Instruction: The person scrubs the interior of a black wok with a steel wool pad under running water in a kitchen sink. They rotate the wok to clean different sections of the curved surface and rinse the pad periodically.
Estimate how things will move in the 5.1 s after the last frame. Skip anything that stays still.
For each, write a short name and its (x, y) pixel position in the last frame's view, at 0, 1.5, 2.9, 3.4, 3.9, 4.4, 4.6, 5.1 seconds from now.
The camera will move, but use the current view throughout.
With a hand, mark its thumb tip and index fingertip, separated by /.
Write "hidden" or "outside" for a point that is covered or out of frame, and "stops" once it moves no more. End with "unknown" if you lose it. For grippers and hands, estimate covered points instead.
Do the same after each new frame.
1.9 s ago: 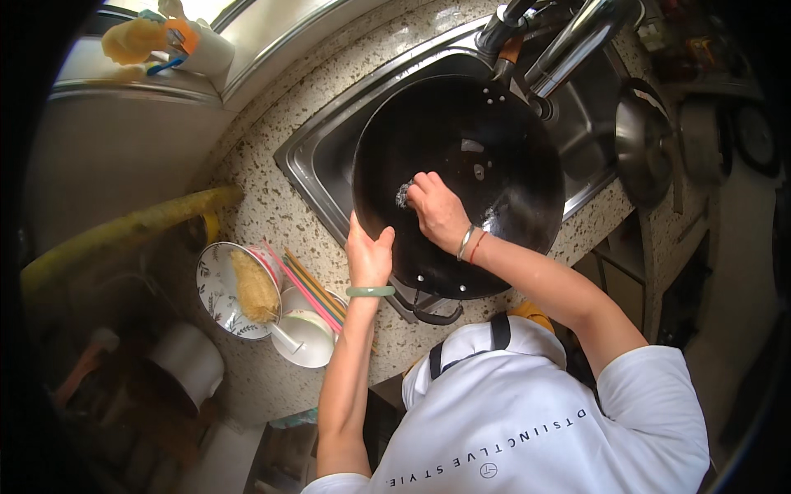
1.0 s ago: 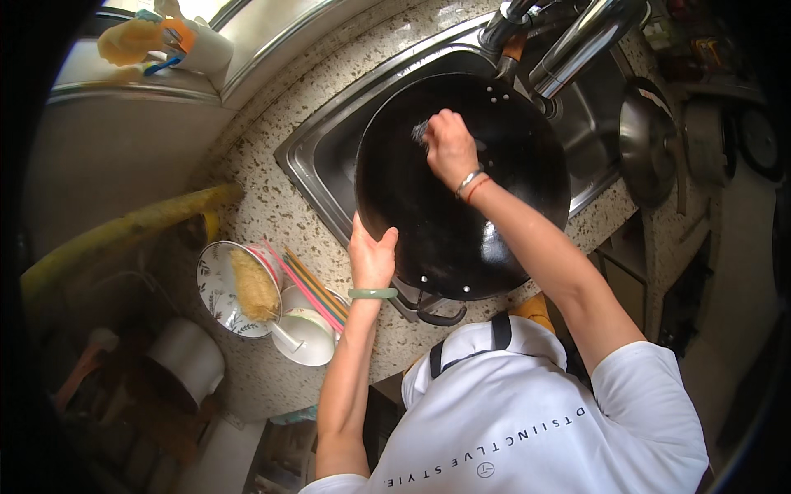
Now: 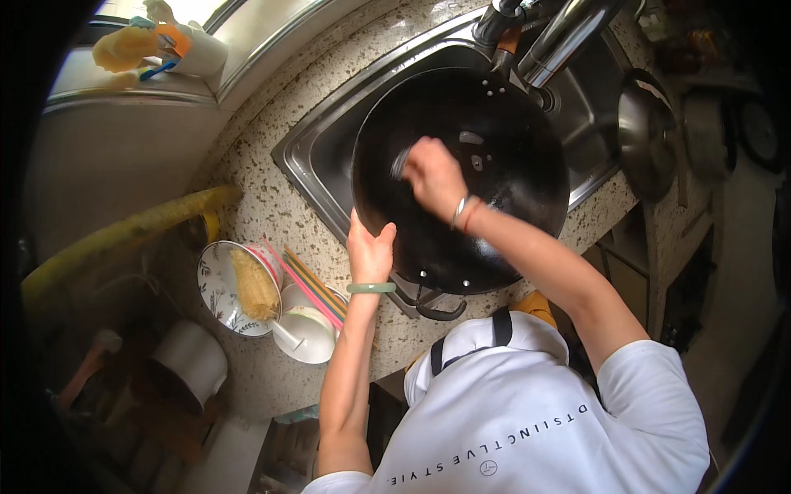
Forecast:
steel wool pad: (402, 164) (429, 114) (371, 177) (415, 95) (403, 91) (405, 123) (391, 157) (386, 206)
left hand: (391, 226)/(372, 199) (395, 225)/(375, 202) (401, 230)/(383, 206) stops
right hand: (413, 169)/(414, 163) (433, 129)/(433, 126) (393, 154)/(398, 152) (410, 106)/(418, 107) (402, 96)/(411, 99) (405, 137)/(410, 125) (402, 164)/(398, 153) (396, 207)/(392, 202)

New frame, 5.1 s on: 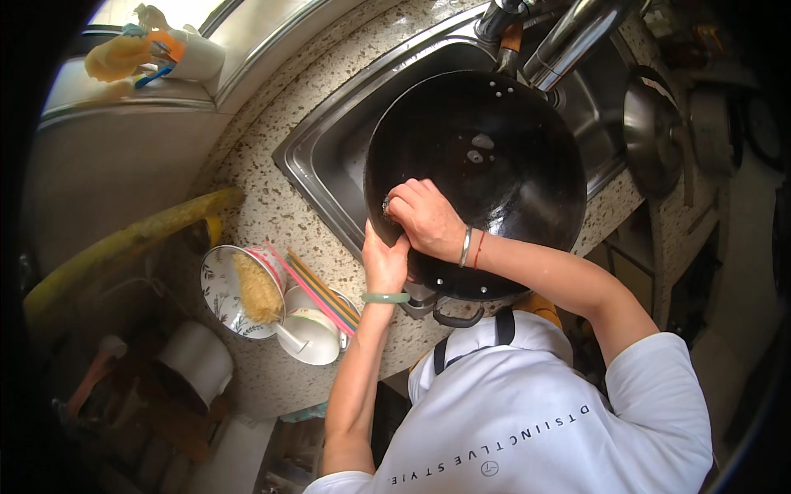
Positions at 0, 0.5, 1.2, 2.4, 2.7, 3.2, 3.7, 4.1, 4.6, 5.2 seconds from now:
steel wool pad: (389, 206) (400, 153) (397, 166) (407, 138) (405, 141) (407, 138) (379, 156) (381, 151) (434, 121) (402, 203)
right hand: (399, 207)/(395, 203) (408, 167)/(402, 166) (402, 168)/(402, 165) (407, 142)/(410, 142) (405, 145)/(408, 144) (406, 139)/(410, 138) (391, 148)/(394, 147) (396, 142)/(400, 140) (431, 125)/(433, 123) (415, 196)/(414, 196)

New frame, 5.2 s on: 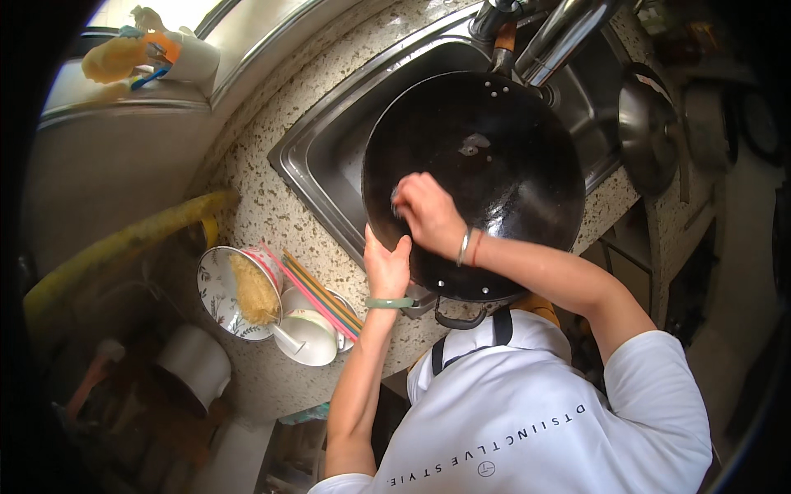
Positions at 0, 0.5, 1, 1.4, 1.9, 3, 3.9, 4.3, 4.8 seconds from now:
steel wool pad: (398, 201) (425, 171) (442, 142) (440, 150) (424, 205) (446, 140) (440, 158) (438, 145) (433, 176)
right hand: (411, 195)/(410, 194) (437, 166)/(432, 166) (447, 148)/(442, 146) (446, 156)/(441, 155) (436, 199)/(431, 198) (442, 148)/(453, 137) (445, 163)/(444, 165) (442, 150)/(442, 150) (443, 185)/(439, 184)

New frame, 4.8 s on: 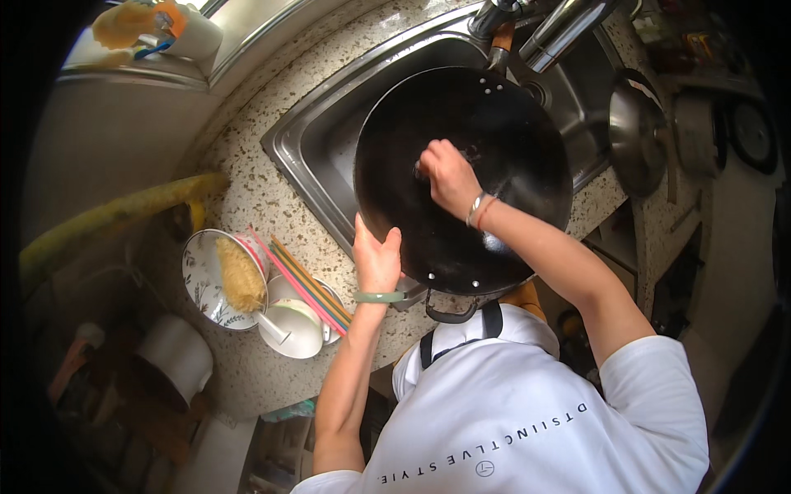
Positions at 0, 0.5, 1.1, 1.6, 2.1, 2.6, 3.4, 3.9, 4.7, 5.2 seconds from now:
steel wool pad: (423, 169) (420, 196) (411, 207) (410, 211) (439, 248) (403, 208) (399, 206) (423, 248) (424, 253) (429, 172)
right hand: (432, 178)/(429, 176) (427, 198)/(430, 199) (419, 207)/(422, 205) (422, 214)/(422, 214) (442, 241)/(441, 241) (413, 209)/(412, 209) (407, 212)/(409, 211) (421, 238)/(425, 237) (422, 243)/(426, 241) (433, 176)/(431, 173)

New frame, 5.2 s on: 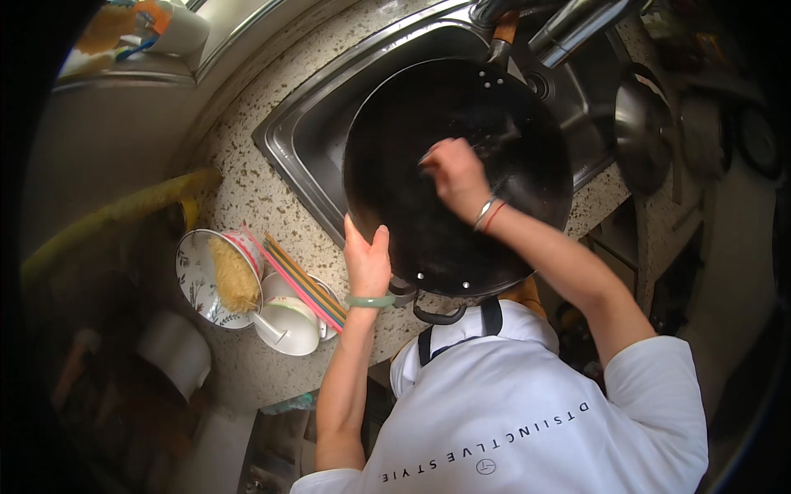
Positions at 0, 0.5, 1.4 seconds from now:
steel wool pad: (428, 165) (392, 195) (411, 238)
right hand: (432, 169)/(430, 166) (399, 206)/(403, 203) (413, 239)/(419, 233)

